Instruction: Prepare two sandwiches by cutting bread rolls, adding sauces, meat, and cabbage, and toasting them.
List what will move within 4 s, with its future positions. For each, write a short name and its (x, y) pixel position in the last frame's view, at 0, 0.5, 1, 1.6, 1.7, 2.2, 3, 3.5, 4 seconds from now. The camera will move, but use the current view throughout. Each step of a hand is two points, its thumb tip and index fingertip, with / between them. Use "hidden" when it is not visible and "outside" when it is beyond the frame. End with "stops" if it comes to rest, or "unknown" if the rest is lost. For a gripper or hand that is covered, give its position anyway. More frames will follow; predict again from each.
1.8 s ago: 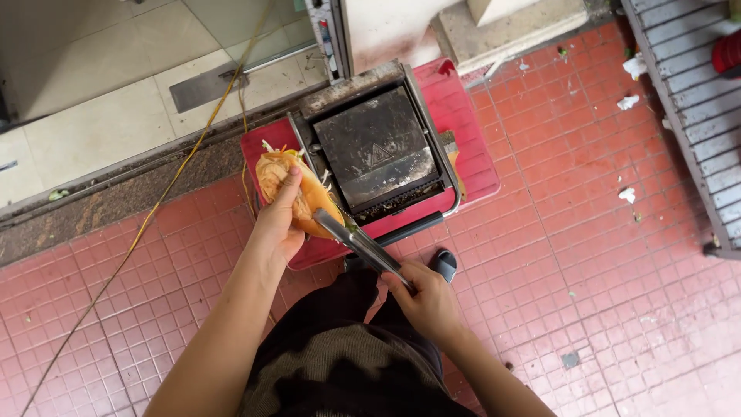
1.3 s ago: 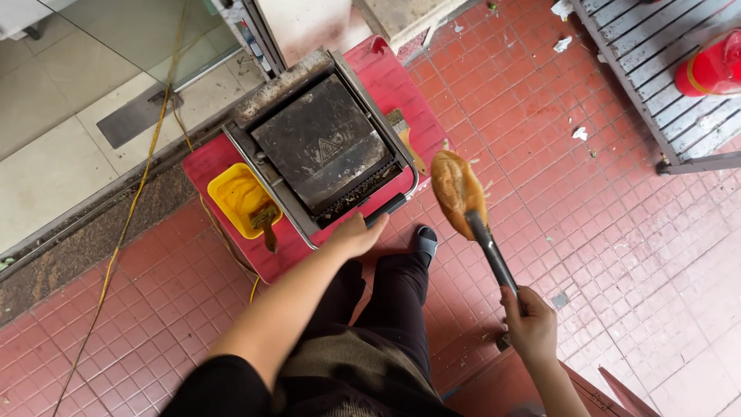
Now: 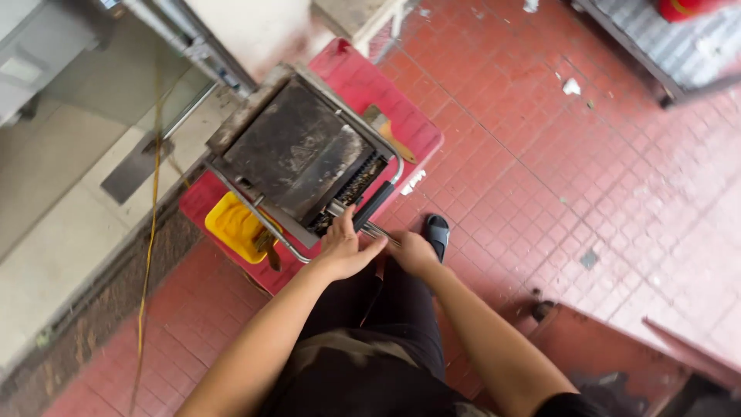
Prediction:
metal tongs: (365, 226) (680, 395) outside outside stops
sandwich press lid with black handle: (299, 151) (320, 144) hidden hidden hidden hidden hidden hidden hidden
right hand: (386, 243)/(393, 248) (653, 407)/(644, 410) outside outside outside outside outside outside outside

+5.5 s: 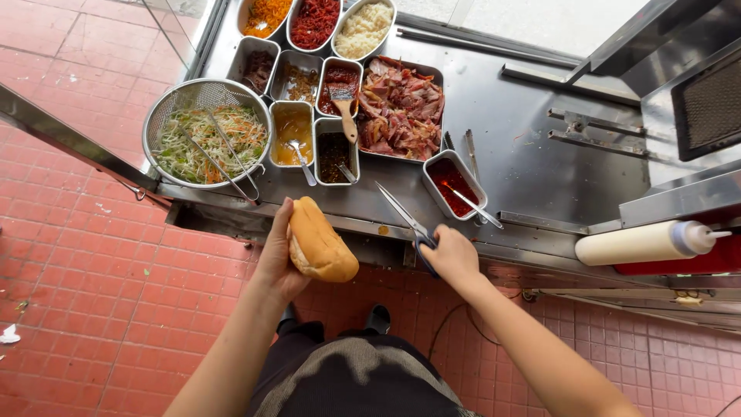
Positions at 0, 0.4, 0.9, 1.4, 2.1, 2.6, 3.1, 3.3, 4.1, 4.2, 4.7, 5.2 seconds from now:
bread roll: (321, 242) (331, 242) (405, 252) (453, 256) (425, 232) (420, 215) (424, 211) (419, 207) (418, 211) (418, 212) (422, 218) (424, 221)
blue-handled scissors: (417, 228) (400, 202) (435, 208) stops
long thin metal spoon: (471, 204) (471, 204) (471, 204) (471, 204) (471, 204) (471, 204) (478, 206) (480, 196) (489, 196) (494, 198) (492, 206) (497, 215)
left hand: (283, 199)/(314, 207) (310, 221)/(337, 226) (405, 249)/(392, 216) (429, 262)/(431, 222) (421, 224)/(416, 202) (409, 211)/(410, 185) (428, 210)/(391, 181) (424, 207)/(389, 183) (423, 209)/(391, 187) (423, 210)/(391, 188) (426, 216)/(396, 194) (428, 219)/(398, 197)
right hand: (415, 244)/(437, 244) (393, 225)/(399, 213) (413, 278)/(424, 225) (467, 246)/(460, 238) (439, 236)/(449, 209) (463, 246)/(469, 222) (500, 223)/(500, 208) (518, 216)/(516, 203) (526, 215)/(518, 210) (527, 216)/(523, 210) (525, 210)/(516, 210) (535, 214)/(519, 215)

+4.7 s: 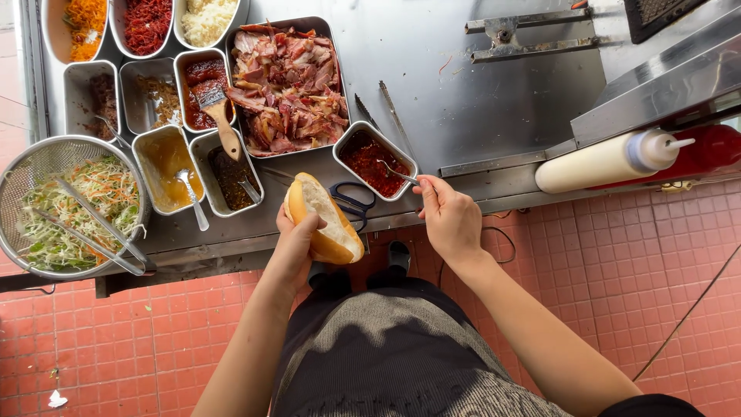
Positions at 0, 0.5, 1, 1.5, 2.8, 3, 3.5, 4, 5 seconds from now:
bread roll: (324, 219) (329, 221) (326, 221) (328, 218) (347, 171) (350, 176) (327, 160) (344, 173) (330, 199)
long thin metal spoon: (403, 176) (416, 180) (407, 184) (415, 186) (392, 172) (380, 165) (386, 213) (387, 167) (392, 170)
left hand: (321, 222)/(293, 198) (325, 223)/(297, 200) (323, 223)/(295, 199) (326, 219)/(295, 197) (342, 165)/(311, 141) (344, 174)/(311, 147) (307, 166)/(296, 135) (338, 197)/(301, 143) (324, 203)/(293, 178)
right hand: (424, 182)/(420, 180) (443, 179)/(432, 180) (438, 183)/(424, 184) (449, 188)/(437, 187) (444, 180)/(428, 177) (411, 185)/(403, 171) (426, 244)/(412, 230) (441, 176)/(423, 174) (427, 182)/(416, 177)

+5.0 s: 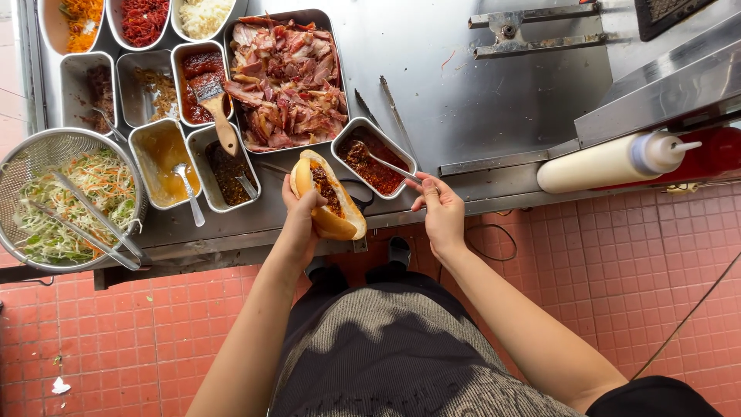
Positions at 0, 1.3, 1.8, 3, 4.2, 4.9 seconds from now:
metal tongs: (95, 222) (95, 222) (95, 222) (95, 222) (26, 233) (267, 151)
bread roll: (328, 196) (344, 162) (328, 149) (322, 180) (9, 344) (109, 228)
long thin metal spoon: (391, 167) (397, 181) (390, 213) (412, 174) (267, 230) hidden
left hand: (321, 200)/(290, 174) (333, 167)/(302, 140) (311, 163)/(283, 125) (301, 185)/(297, 149) outside (66, 248)/(88, 201)
right hand: (427, 179)/(415, 175) (441, 191)/(425, 188) (437, 248)/(416, 236) (469, 184)/(453, 180) (98, 261)/(90, 232) (298, 184)/(309, 147)

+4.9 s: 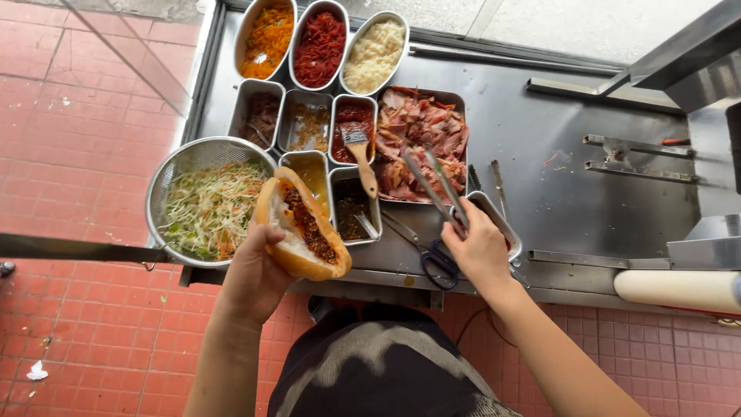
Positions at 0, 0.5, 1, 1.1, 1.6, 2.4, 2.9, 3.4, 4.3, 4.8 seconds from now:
metal tongs: (439, 191) (461, 165) (462, 187) (471, 182) (454, 177) (471, 171) (493, 202) (481, 198) (452, 171) (446, 153)
bread roll: (302, 225) (366, 202) (399, 179) (392, 181) (387, 186) (402, 185) (397, 175) (393, 179) (381, 184) (376, 187)
slice of roast meat: hidden (415, 122) (399, 150) (387, 163) (382, 166) (396, 166) (392, 155) (388, 158) (374, 166) (369, 168)
slice of roast meat: hidden hidden hidden hidden hidden (422, 140) (416, 178) (402, 194) (391, 197) (386, 200)
left hand: (277, 235)/(281, 196) (355, 204)/(347, 175) (392, 187)/(372, 146) (385, 187)/(366, 150) (377, 189)/(360, 156) (390, 187)/(381, 156) (389, 186)/(365, 147) (379, 193)/(356, 155) (369, 199)/(351, 161) (364, 200)/(344, 166)
right hand: (445, 224)/(461, 196) (466, 197)/(469, 177) (472, 224)/(472, 196) (480, 221)/(481, 191) (462, 207)/(464, 184) (475, 199)/(476, 182) (505, 239)/(498, 203) (494, 232)/(487, 204) (460, 198)/(461, 176) (457, 180)/(455, 157)

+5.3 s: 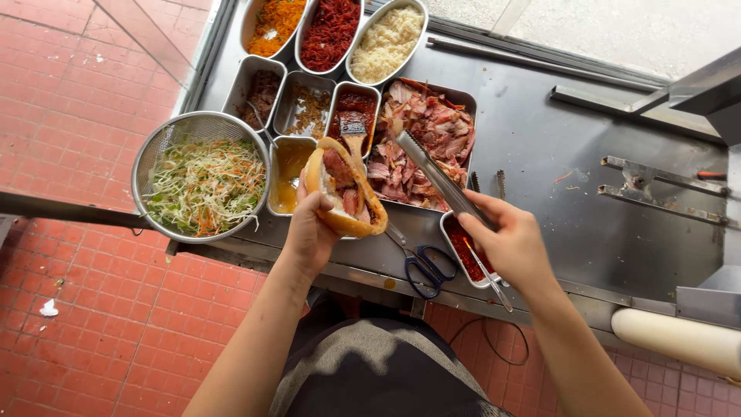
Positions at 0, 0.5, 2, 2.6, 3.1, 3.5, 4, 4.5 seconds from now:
metal tongs: (443, 182) (414, 234) (412, 155) stops
bread roll: (344, 189) (336, 184) (252, 244) (268, 223) (276, 217) (263, 210) (258, 235) (414, 270)
metal tablespoon: hidden hidden (353, 235) (308, 256) (269, 226) (307, 240) (357, 223) hidden
slice of roast meat: (337, 167) (332, 161) (247, 219) (260, 201) (255, 195) (251, 191) (252, 208) (424, 244)
slice of roast meat: (353, 202) (344, 202) (260, 258) (275, 245) (286, 235) (268, 227) (265, 252) (408, 285)
small piece of roast meat: (396, 127) (350, 193) (262, 252) hidden hidden hidden (263, 244) (412, 279)
left hand: (327, 204)/(317, 161) (318, 203)/(311, 154) (223, 257)/(235, 212) (239, 240)/(245, 196) (250, 245)/(251, 199) (237, 236)/(244, 195) (224, 249)/(260, 221) (388, 270)/(413, 223)
right hand: (461, 218)/(461, 195) (439, 268)/(437, 231) (377, 257)/(379, 262) (343, 278)/(357, 283) (298, 253)/(311, 261) (344, 263)/(354, 271) (374, 238)/(380, 244) (549, 324)/(539, 317)

